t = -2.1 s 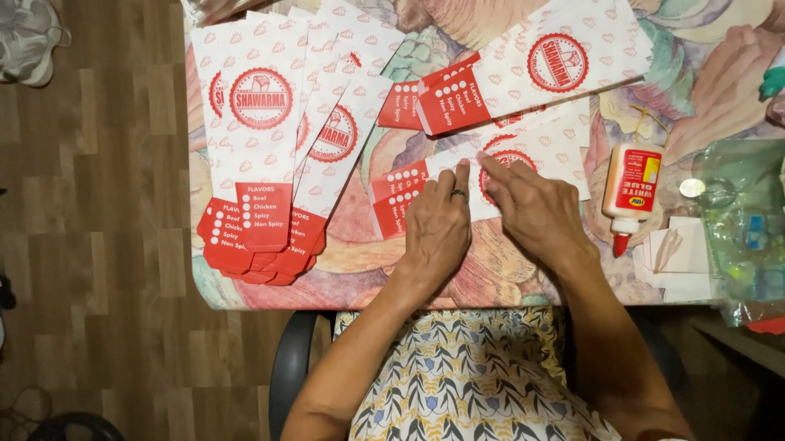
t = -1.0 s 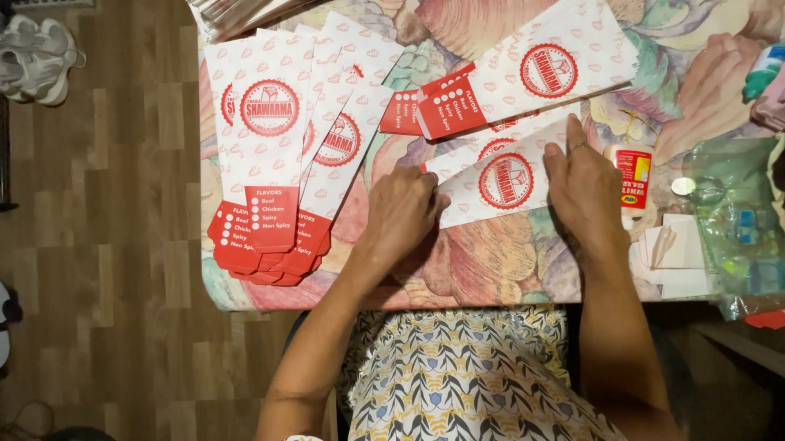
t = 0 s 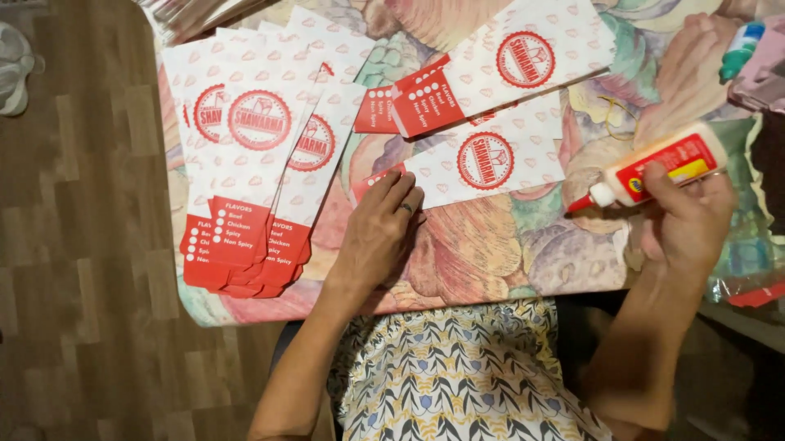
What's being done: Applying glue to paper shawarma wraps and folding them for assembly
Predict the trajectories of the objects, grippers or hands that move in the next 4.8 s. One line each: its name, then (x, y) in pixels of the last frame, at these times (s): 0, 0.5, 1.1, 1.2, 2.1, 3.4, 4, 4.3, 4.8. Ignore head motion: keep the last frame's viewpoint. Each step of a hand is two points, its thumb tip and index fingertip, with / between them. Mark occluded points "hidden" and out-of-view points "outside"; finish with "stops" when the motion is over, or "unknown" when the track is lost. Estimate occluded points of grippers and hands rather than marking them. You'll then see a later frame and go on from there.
white glue bottle with red cap: (656, 168) (636, 188) (609, 176) (629, 173) (514, 184) (622, 175) stops
red and white shawarma wrapper: (466, 167) (471, 169) (471, 164) (470, 161) (450, 152) (454, 169) (457, 167) (460, 165) (461, 161)
left hand: (421, 211)/(419, 189) (413, 193)/(407, 203) (401, 176)/(390, 186) (401, 175)/(392, 185) (392, 165)/(390, 175) (420, 206)/(416, 198) (420, 207)/(418, 200) (425, 207)/(419, 199) (437, 190)/(435, 157)
right hand: (647, 167)/(672, 153) (631, 182)/(669, 180) (601, 173)/(637, 174) (618, 168)/(661, 180) (506, 188)/(540, 178) (514, 191)/(516, 184) (506, 186)/(507, 184) (508, 185)/(508, 184) (481, 190)/(479, 150)

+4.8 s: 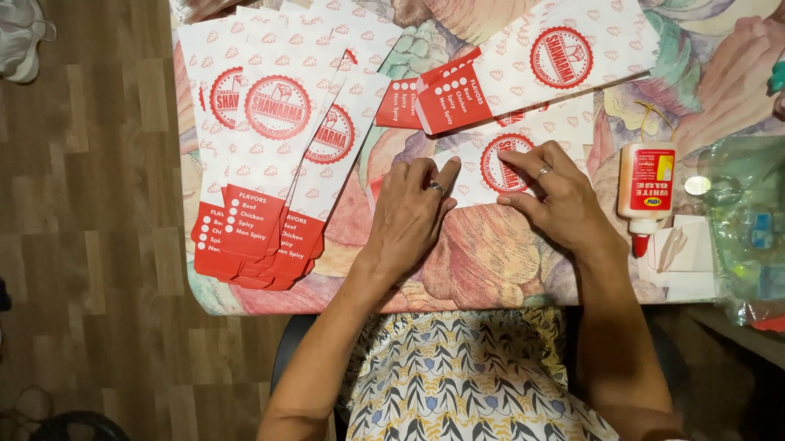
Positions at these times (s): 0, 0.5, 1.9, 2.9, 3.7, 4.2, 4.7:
red and white shawarma wrapper: (488, 169) (481, 169) (274, 124) (249, 149) stops
stack of shawarma wrappers: (537, 66) (537, 66) (544, 65) (539, 94) (562, 68) stops
red and white shawarma wrapper: hidden hidden hidden hidden (576, 83) (569, 56) (551, 150)
left hand: (457, 195)/(457, 160) (433, 198)/(429, 160) (242, 175)/(237, 173) (300, 230)/(282, 218) (447, 201)/(445, 176) (509, 97)/(514, 72) (517, 191)/(505, 190)
right hand: (502, 196)/(502, 154) (489, 170)/(497, 145) (502, 146)/(487, 32) (498, 118)/(495, 80) (649, 139)/(690, 96) (632, 198)/(662, 169) (642, 184)/(678, 172)

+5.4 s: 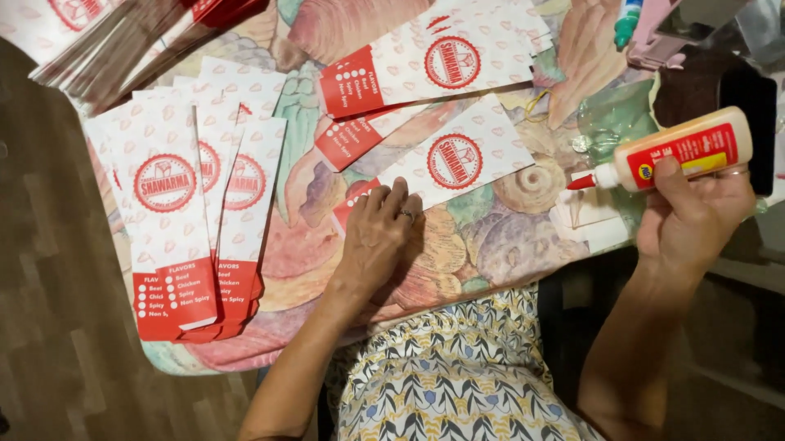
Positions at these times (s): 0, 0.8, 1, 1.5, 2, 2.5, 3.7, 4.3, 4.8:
white glue bottle with red cap: (669, 153) (672, 169) (666, 170) (590, 168) (600, 156) (516, 184) (457, 234) (553, 188) (564, 190)
red and white shawarma wrapper: (435, 170) (436, 172) (434, 170) (439, 171) (438, 166) (433, 169) (432, 172) (435, 169) (390, 151)
left hand: (416, 207)/(410, 207) (404, 214)/(409, 201) (407, 205)/(404, 208) (411, 180)/(393, 190) (398, 173)/(391, 180) (397, 172)/(390, 178) (415, 237)/(418, 213) (414, 205)/(391, 184) (343, 191)/(335, 186)
right hand: (658, 158)/(703, 134) (662, 171)/(702, 154) (660, 171)/(702, 154) (577, 171)/(617, 157) (590, 154)/(626, 153) (504, 190)/(538, 173) (469, 218)/(453, 189) (572, 182)/(562, 160) (587, 181)/(576, 154)

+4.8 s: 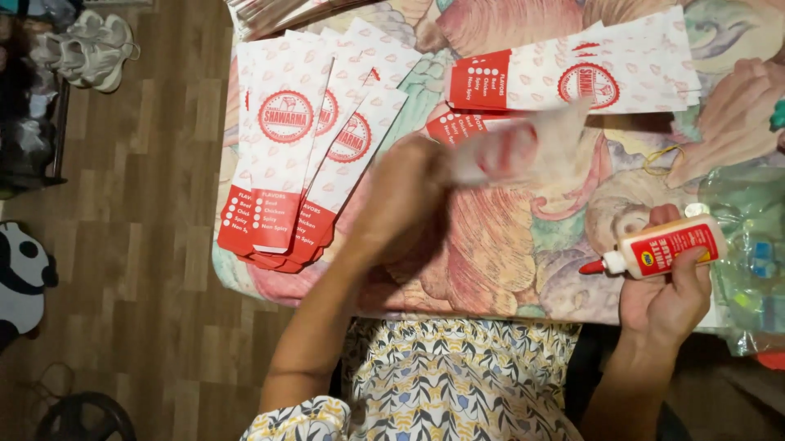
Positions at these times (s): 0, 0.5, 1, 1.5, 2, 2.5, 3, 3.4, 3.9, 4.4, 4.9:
white glue bottle with red cap: (660, 249) (659, 249) (659, 249) (720, 259) (760, 241) (664, 210) (726, 211) (596, 203) (491, 197) (573, 255) (652, 234)
red and white shawarma wrapper: (497, 153) (289, 130) stops
red and white shawarma wrapper: (564, 85) (564, 85) (566, 93) (547, 162) (543, 163) (547, 164) (548, 157) (548, 148) (543, 151) (535, 166) (539, 167)
left hand: (438, 175)/(432, 168) (341, 161)/(290, 140) (524, 135)/(528, 99) (507, 194)/(507, 184) (499, 187)/(495, 187) (492, 155)/(480, 163) (491, 151)/(476, 161) (488, 142)/(471, 154) (486, 144)/(483, 150) (514, 219)/(519, 186) (516, 237)/(530, 193)
right hand: (697, 247)/(686, 217) (699, 248)/(683, 217) (701, 249)/(684, 219) (762, 268)/(762, 237) (754, 238)/outside (656, 208)/(692, 210) (719, 204)/(756, 221) (593, 203)/(622, 201) (482, 205)/(511, 192) (599, 241)/(585, 208) (685, 227)/(668, 197)

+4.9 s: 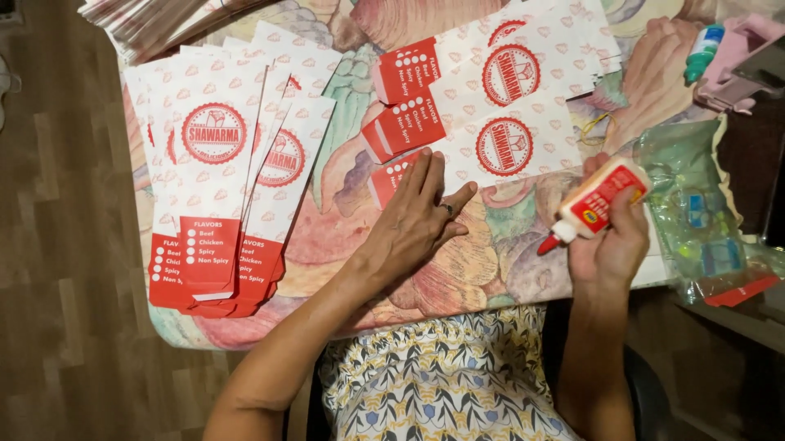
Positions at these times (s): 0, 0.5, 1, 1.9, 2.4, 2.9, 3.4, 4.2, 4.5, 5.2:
white glue bottle with red cap: (597, 202) (589, 201) (595, 204) (596, 202) (595, 201) (596, 201) (598, 203) (606, 169) (577, 162) (638, 136)
red and white shawarma wrapper: (481, 154) (481, 156) (482, 155) (484, 167) (234, 103) (217, 162) stops
red and white shawarma wrapper: (487, 88) (487, 88) (487, 88) (487, 88) (487, 88) (487, 88) (483, 132) (481, 150) (479, 144) (479, 145)
left hand: (471, 229)/(477, 182) (402, 229)/(385, 208) (458, 165)/(430, 152) (461, 172)/(451, 163) (251, 149)/(221, 101) (373, 144)/(335, 127) (455, 171)/(455, 155) (426, 177)/(430, 179) (425, 177)/(427, 178) (424, 172)/(424, 178)
right hand: (625, 191)/(605, 163) (613, 184)/(598, 162) (627, 185)/(603, 158) (625, 185)/(603, 158) (625, 185)/(599, 158) (625, 183)/(599, 159) (626, 186)/(599, 162) (598, 168)/(639, 160) (555, 167)/(592, 155) (628, 133)/(669, 138)

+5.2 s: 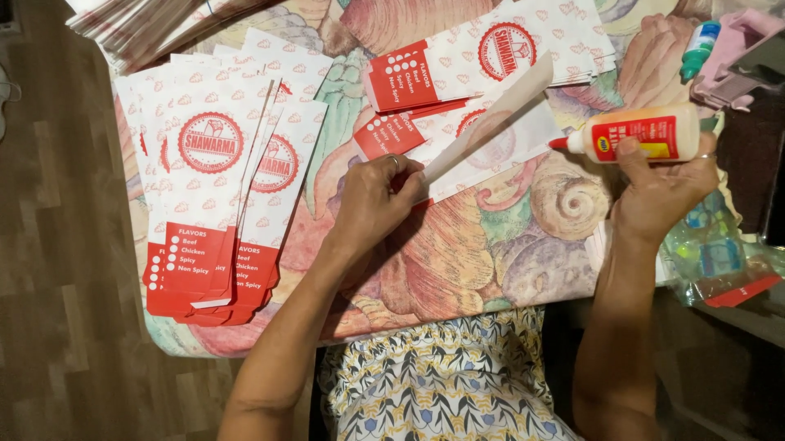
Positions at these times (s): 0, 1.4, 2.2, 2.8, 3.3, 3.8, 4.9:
white glue bottle with red cap: (632, 136) (610, 183) (603, 181) stops
red and white shawarma wrapper: (471, 147) (464, 181) stops
left hand: (416, 176)/(417, 181) (398, 205)/(403, 208) (406, 216)/(404, 216) (408, 215)/(406, 216) (432, 209)/(422, 213) (454, 198)/(450, 197) (374, 209)/(372, 204)
right hand: (622, 132)/(663, 137) (622, 163)/(626, 160) (525, 207)/(519, 204) (526, 202)/(524, 202) (492, 204)/(512, 206) (479, 205)/(493, 190) (541, 141)/(550, 118)

